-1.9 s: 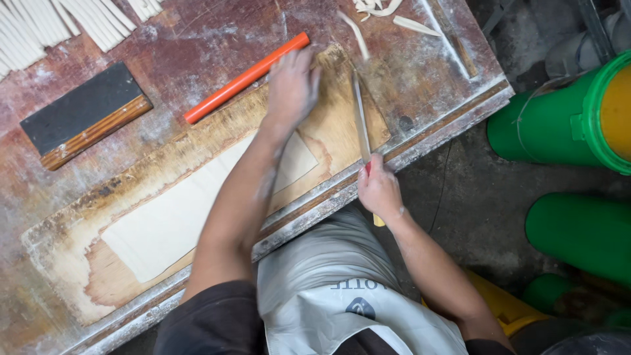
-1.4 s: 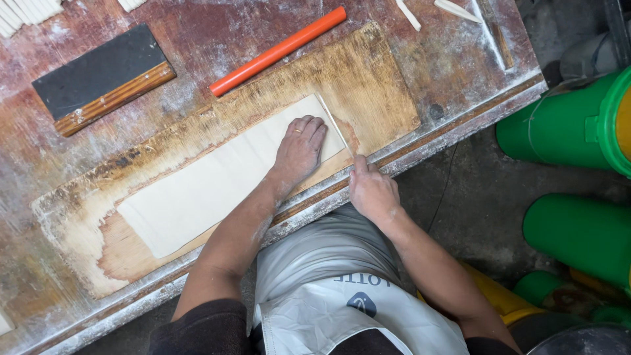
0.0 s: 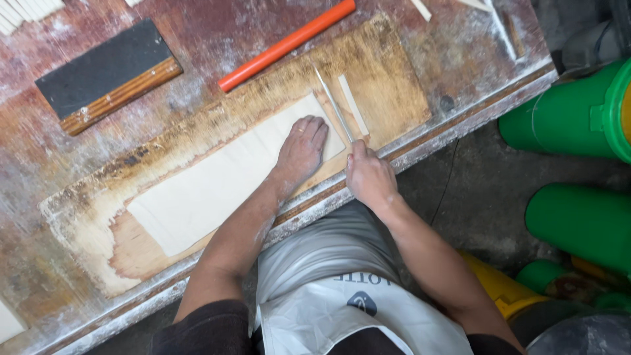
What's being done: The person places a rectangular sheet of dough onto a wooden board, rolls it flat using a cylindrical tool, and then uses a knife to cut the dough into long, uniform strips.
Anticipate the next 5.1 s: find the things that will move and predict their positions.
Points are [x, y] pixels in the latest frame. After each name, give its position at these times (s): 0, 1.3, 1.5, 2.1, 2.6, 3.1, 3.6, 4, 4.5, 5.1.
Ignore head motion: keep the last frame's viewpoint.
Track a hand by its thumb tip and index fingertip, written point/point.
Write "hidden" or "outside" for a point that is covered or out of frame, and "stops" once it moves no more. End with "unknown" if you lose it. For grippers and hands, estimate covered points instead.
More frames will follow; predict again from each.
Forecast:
knife with red and yellow handle: [343, 122] [320, 135] [323, 147] [313, 142] [312, 144] [322, 153] [314, 158] [300, 144] [297, 150] [297, 167]
left hand: [324, 136]/[327, 128] [312, 145]/[316, 136] [312, 142]/[313, 137] [303, 149]/[307, 141] [298, 153]/[302, 145] [298, 151]/[299, 143] [296, 152]/[299, 144] [293, 155]/[297, 146] [292, 155]/[295, 148] [286, 159]/[289, 151]
right hand: [352, 159]/[354, 154] [331, 169]/[333, 162] [338, 184]/[339, 179] [323, 174]/[325, 169] [320, 173]/[325, 168] [331, 186]/[342, 182] [323, 192]/[330, 186] [311, 180]/[316, 176] [307, 182]/[311, 176] [308, 202]/[315, 198]

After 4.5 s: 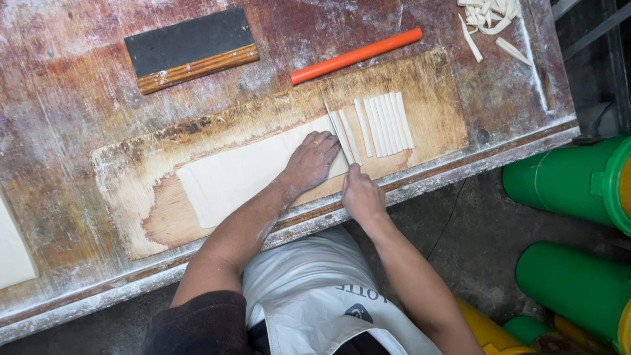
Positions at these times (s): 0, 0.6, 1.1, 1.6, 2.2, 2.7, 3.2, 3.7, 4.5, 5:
knife with red and yellow handle: [343, 150] [342, 165] [331, 154] [331, 156] [316, 156] [316, 157] [307, 173] [299, 164] [288, 169] [286, 168]
left hand: [336, 154]/[338, 149] [329, 156]/[332, 151] [322, 157]/[325, 152] [315, 160]/[318, 154] [310, 163]/[312, 157] [301, 165]/[305, 160] [298, 165]/[300, 161] [291, 170]/[295, 164] [280, 177]/[285, 170] [273, 179]/[279, 172]
right hand: [347, 180]/[350, 177] [347, 198]/[352, 197] [334, 185]/[338, 183] [334, 193]/[339, 190] [325, 190]/[326, 186] [321, 193]/[324, 190] [314, 208]/[319, 204] [303, 197]/[308, 194] [295, 202]/[299, 196] [287, 202]/[293, 196]

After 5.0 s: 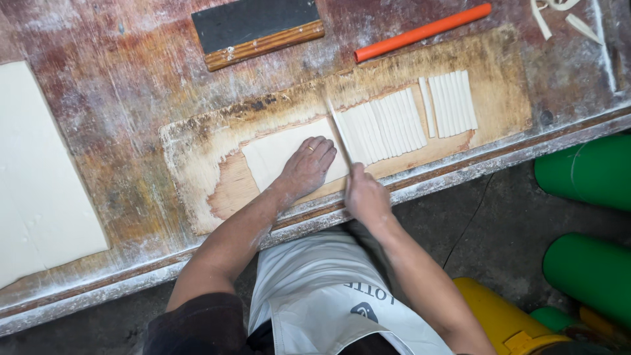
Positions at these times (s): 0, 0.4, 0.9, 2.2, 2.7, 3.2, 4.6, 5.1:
knife with red and yellow handle: [345, 148] [344, 147] [336, 166] [319, 166] [313, 165] [314, 162] [294, 169] [290, 171]
left hand: [330, 159]/[335, 153] [326, 159]/[332, 150] [325, 162]/[327, 158] [311, 167]/[313, 162] [305, 171]/[309, 165] [297, 172]/[301, 166] [283, 180]/[289, 172] [278, 182]/[284, 174]
right hand: [346, 182]/[350, 176] [344, 180]/[349, 174] [342, 206]/[345, 201] [326, 201]/[329, 194] [318, 197]/[323, 191] [317, 196]/[323, 192] [300, 201]/[304, 194] [297, 201]/[301, 195]

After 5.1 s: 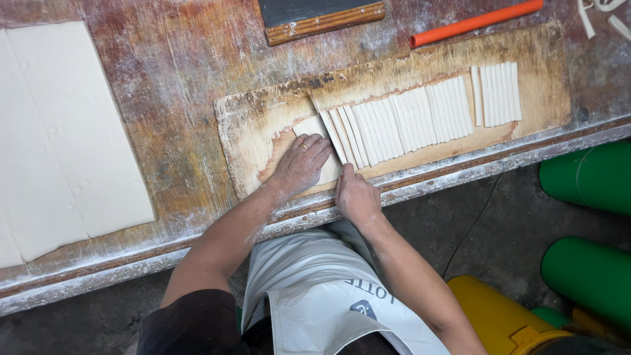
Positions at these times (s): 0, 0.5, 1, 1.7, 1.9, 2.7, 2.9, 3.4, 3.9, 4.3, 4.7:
knife with red and yellow handle: [336, 150] [330, 151] [329, 156] [322, 157] [329, 153] [327, 155] [319, 170] [311, 159] [361, 132] [463, 95] [540, 79]
left hand: [323, 160]/[329, 152] [320, 158]/[323, 152] [317, 158]/[320, 154] [312, 160]/[314, 157] [310, 163]/[315, 157] [307, 164]/[311, 159] [307, 167]/[309, 163] [306, 170]/[305, 165] [306, 126]/[303, 118] [444, 94]/[443, 88] [534, 82]/[534, 82]
right hand: [343, 179]/[345, 174] [336, 186]/[340, 178] [337, 193]/[339, 189] [331, 192]/[334, 186] [334, 185]/[340, 180] [329, 188]/[334, 184] [330, 204]/[335, 198] [321, 193]/[326, 186] [357, 168]/[364, 165] [455, 128]/[457, 123] [530, 116]/[544, 93]

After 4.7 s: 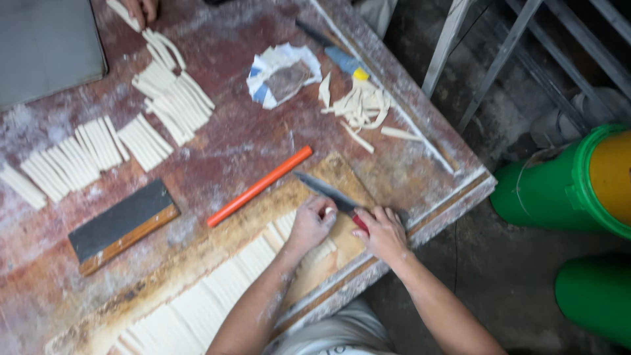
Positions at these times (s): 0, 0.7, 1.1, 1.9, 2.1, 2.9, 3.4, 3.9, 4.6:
dough scraper with wooden handle: [123, 226] [123, 226] [128, 224] [159, 253] [210, 260] [348, 295] [295, 265] [274, 251] [63, 286]
bunch of dough strips: [301, 242] [301, 242] [301, 242] [301, 242] [301, 242] [301, 242] [288, 238] [269, 233] [82, 259]
left hand: [333, 212]/[334, 210] [266, 215]/[264, 209] [163, 280]/[165, 274] [185, 283]/[183, 274] [250, 289]/[235, 272] [336, 333]/[334, 312] [290, 347]/[270, 320] [235, 352]/[222, 342] outside/[118, 348]
right hand: [356, 231]/[357, 210] [278, 227]/[273, 217] [164, 235]/[148, 229] [187, 259]/[180, 248] [228, 263]/[234, 254] [354, 290]/[356, 286] [299, 265]/[309, 261] [284, 255]/[289, 252] [90, 285]/[102, 286]

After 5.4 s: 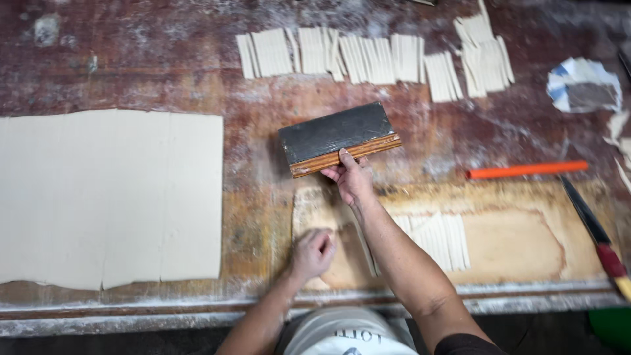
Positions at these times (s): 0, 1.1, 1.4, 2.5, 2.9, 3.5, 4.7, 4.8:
dough scraper with wooden handle: [338, 138] [453, 308] [413, 262] [257, 100] [230, 121] [371, 136] stops
bunch of dough strips: [424, 243] [424, 243] [413, 239] [266, 82] [194, 46] stops
left hand: [332, 239]/[334, 233] [368, 250]/[357, 236] [371, 257]/[365, 238] [241, 211]/[245, 202] [255, 203]/[258, 200] [327, 219]/[322, 203] [408, 191]/[395, 174] [398, 191]/[387, 173]
right hand: [340, 147]/[343, 150] [452, 315]/[452, 310] [416, 265]/[415, 265] [262, 112]/[270, 112] [236, 128]/[247, 130] [372, 159]/[371, 158] [428, 184]/[440, 172] [421, 183]/[431, 171]

